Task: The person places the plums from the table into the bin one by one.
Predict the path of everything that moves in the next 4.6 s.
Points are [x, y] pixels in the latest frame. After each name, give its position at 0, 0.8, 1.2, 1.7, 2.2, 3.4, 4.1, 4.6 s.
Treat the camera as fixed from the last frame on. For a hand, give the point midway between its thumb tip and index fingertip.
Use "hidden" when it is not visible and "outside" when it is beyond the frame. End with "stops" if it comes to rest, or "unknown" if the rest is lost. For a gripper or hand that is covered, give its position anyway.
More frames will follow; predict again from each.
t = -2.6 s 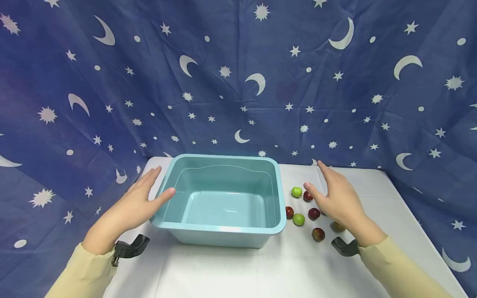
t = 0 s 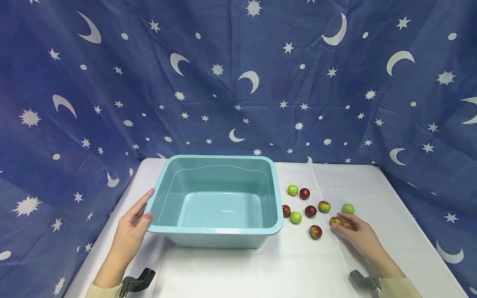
yellow-red plum: [335, 223] [339, 217] [335, 202] [312, 179] [278, 162] [223, 191] [224, 196] [214, 208]
right hand: [334, 218] [336, 214] [331, 200] [309, 179] [273, 163] [223, 192] [226, 196] [237, 172]

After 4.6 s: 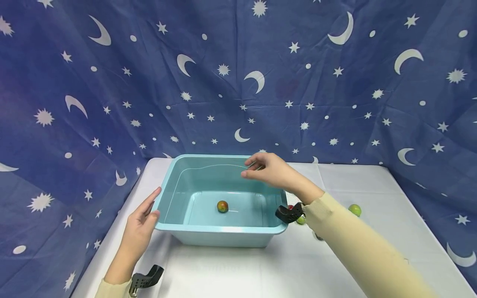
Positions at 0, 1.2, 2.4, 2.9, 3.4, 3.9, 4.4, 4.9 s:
red plum with yellow patch: [322, 232] [322, 232] [321, 232] [322, 228] [319, 202] [297, 174] [260, 161] [231, 170]
right hand: [242, 171] [317, 209] [320, 229] [321, 226] [317, 202] [295, 175] [256, 162] [228, 172]

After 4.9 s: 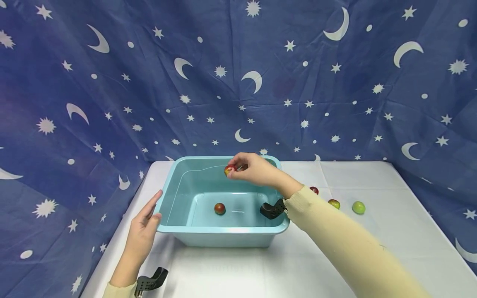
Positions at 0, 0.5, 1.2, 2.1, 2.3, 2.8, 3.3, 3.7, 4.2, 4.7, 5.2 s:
red plum with yellow patch: [230, 171] [229, 187] [229, 189] [222, 211] stops
dark red plum: [319, 210] [319, 210] [319, 210] [319, 210] [319, 210] [319, 210] [319, 210] [319, 210] [319, 212] [318, 212] [321, 200]
right hand: [228, 173] [228, 190] [229, 191] [243, 168] [256, 165] [295, 176] [315, 197] [316, 202] [315, 208] [315, 210] [316, 197]

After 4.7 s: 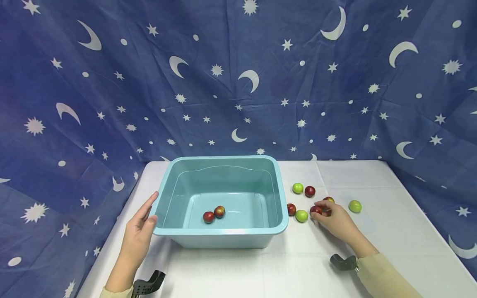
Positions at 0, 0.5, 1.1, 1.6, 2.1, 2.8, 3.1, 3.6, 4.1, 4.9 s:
dark red plum: [315, 212] [318, 199] [306, 178] [288, 168] [258, 160] [225, 174] [224, 186] [223, 190] [223, 189] [263, 212]
right hand: [312, 209] [313, 197] [302, 176] [283, 169] [253, 161] [222, 176] [223, 188] [222, 192] [223, 191] [241, 167]

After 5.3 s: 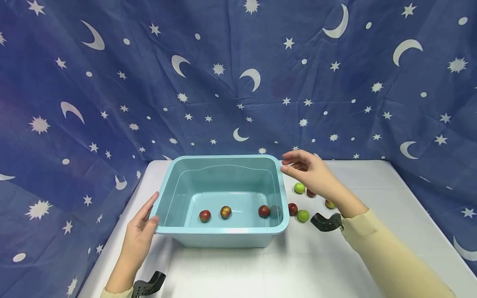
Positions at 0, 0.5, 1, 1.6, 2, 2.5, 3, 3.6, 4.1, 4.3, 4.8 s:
green plum: [303, 216] [303, 216] [303, 216] [303, 215] [303, 214] [304, 215] [311, 210] [314, 184] [296, 164] [286, 160] [258, 158]
right hand: [282, 164] [303, 190] [305, 210] [304, 214] [303, 214] [304, 215] [310, 209] [312, 185] [296, 167] [286, 164] [258, 161]

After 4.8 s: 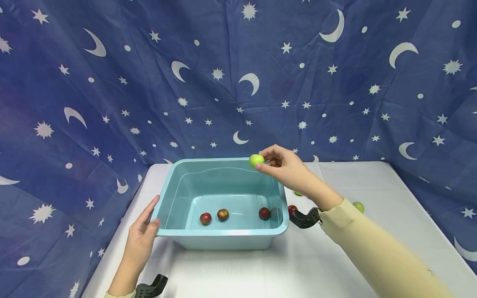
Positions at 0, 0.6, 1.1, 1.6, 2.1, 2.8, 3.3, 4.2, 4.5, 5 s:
green plum: [256, 161] [232, 170] [230, 179] [231, 182] [230, 182] [233, 191] [248, 221] hidden hidden hidden
right hand: [257, 163] [232, 173] [230, 181] [231, 184] [230, 184] [234, 194] [236, 183] [292, 183] [295, 193] [293, 203]

